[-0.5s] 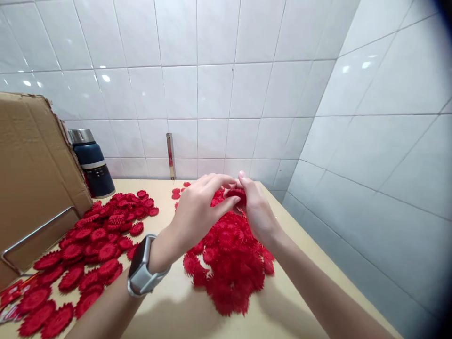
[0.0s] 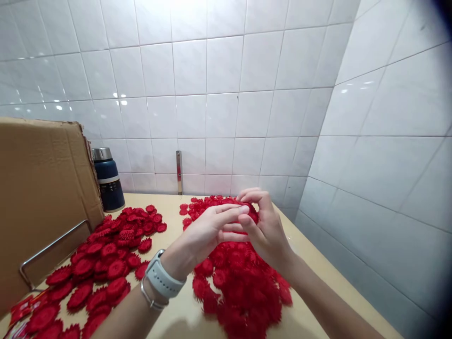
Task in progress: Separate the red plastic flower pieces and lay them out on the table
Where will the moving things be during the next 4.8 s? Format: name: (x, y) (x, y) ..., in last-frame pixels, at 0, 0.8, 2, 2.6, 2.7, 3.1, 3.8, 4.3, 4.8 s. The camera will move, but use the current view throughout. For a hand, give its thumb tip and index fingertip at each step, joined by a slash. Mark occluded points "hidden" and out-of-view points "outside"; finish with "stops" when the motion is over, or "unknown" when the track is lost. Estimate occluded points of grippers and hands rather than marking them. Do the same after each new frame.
small stack of red plastic flower pieces: (250, 214) hidden (248, 217) hidden hidden hidden (252, 228) (243, 227) (245, 231)
left hand: (248, 208)/(255, 213) (270, 232)/(281, 234) (254, 219)/(257, 223) (258, 219)/(267, 220) (258, 220)/(268, 220) (258, 220)/(269, 224) (252, 220)/(250, 215) (250, 217)/(251, 215) (251, 219)/(251, 219)
right hand: (240, 210)/(243, 205) (262, 209)/(267, 242) (255, 194)/(245, 200) (257, 198)/(250, 213) (257, 200)/(253, 218) (253, 202)/(258, 226) (266, 186)/(254, 195) (255, 193)/(243, 205) (244, 200)/(237, 213)

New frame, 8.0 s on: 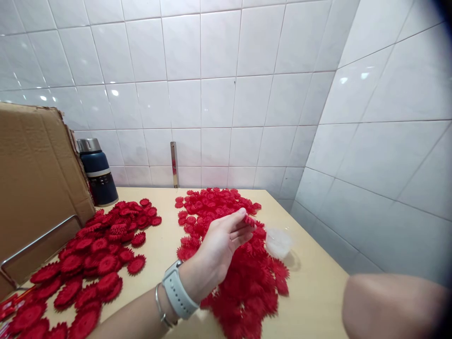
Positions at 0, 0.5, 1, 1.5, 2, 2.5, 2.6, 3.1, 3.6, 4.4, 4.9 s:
small stack of red plastic flower pieces: (249, 220) (242, 209) (247, 209) (247, 211) (255, 213) (245, 212) (245, 211) (245, 210) (248, 210) (232, 219) (236, 223)
left hand: (245, 209)/(250, 216) (240, 202)/(247, 208) (258, 214)/(245, 199) (258, 214)/(261, 217) (261, 219)/(270, 218) (252, 215)/(257, 220) (250, 216)/(254, 221) (258, 213)/(260, 229) (257, 215)/(261, 219) (235, 211)/(234, 214) (234, 215)/(234, 218)

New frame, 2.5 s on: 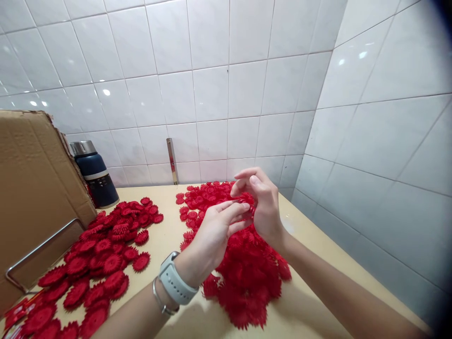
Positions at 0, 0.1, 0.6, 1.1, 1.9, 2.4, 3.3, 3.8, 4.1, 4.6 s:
small stack of red plastic flower pieces: (244, 203) (244, 203) (243, 201) (246, 201) (232, 212) (236, 215) (242, 221) (242, 221) (249, 226) (245, 225)
left hand: (251, 205)/(256, 210) (249, 207)/(253, 212) (256, 203)/(259, 219) (256, 206)/(260, 209) (234, 203)/(234, 206) (233, 208)/(233, 210) (237, 209)/(243, 206) (241, 216)/(245, 213) (247, 219)/(254, 217) (244, 218)/(251, 213)
right hand: (249, 179)/(238, 184) (249, 179)/(237, 184) (245, 184)/(234, 189) (247, 182)/(237, 186) (250, 205)/(279, 218) (256, 222)/(286, 228) (233, 201)/(245, 218) (233, 200)/(248, 215) (232, 202)/(249, 218) (233, 198)/(247, 214)

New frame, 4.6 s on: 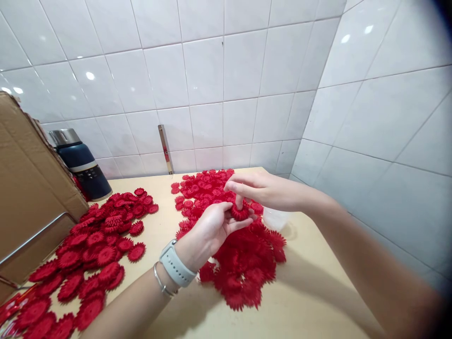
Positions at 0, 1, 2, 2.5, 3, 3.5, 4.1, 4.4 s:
small stack of red plastic flower pieces: (240, 212) (239, 210) (241, 209) (237, 203) (236, 203) (227, 193) (219, 192) (209, 194)
left hand: (239, 205)/(246, 200) (238, 203)/(242, 201) (240, 203)/(246, 199) (234, 196)/(243, 192) (234, 197)/(242, 196) (225, 188)/(231, 183) (211, 178)/(223, 178) (213, 177)/(220, 175)
right hand: (226, 185)/(242, 201) (228, 192)/(245, 202) (229, 179)/(237, 200) (233, 170)/(231, 185) (224, 181)/(229, 197) (229, 179)/(229, 185) (220, 200)/(209, 180) (214, 182)/(208, 171)

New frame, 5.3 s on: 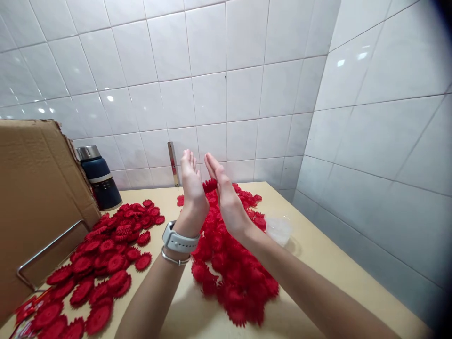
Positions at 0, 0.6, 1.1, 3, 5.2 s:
left hand: (187, 153)/(191, 146) (184, 150)/(193, 145) (206, 167)/(203, 146) (225, 175)/(226, 172) (229, 172)/(236, 168)
right hand: (218, 166)/(206, 151) (212, 173)/(202, 154) (211, 175)/(207, 153) (226, 158)/(225, 155) (231, 166)/(226, 161)

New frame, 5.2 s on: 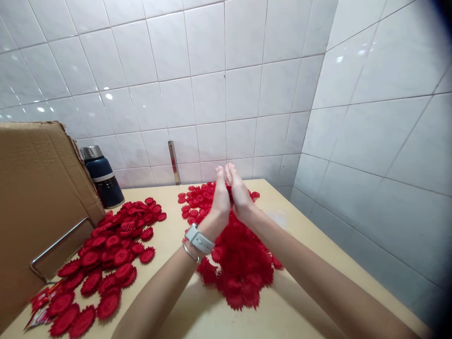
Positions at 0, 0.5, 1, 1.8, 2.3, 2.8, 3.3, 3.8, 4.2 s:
small stack of red plastic flower pieces: hidden hidden hidden (219, 239) (230, 283) (220, 280) (212, 230) (216, 240) (225, 254)
right hand: (230, 165)/(225, 161) (223, 167)/(220, 162) (216, 173)/(215, 165) (235, 227)/(231, 227) (230, 288)/(235, 295) (236, 308)/(238, 323) (216, 240)/(213, 246) (229, 236)/(227, 241) (226, 251)/(230, 259)

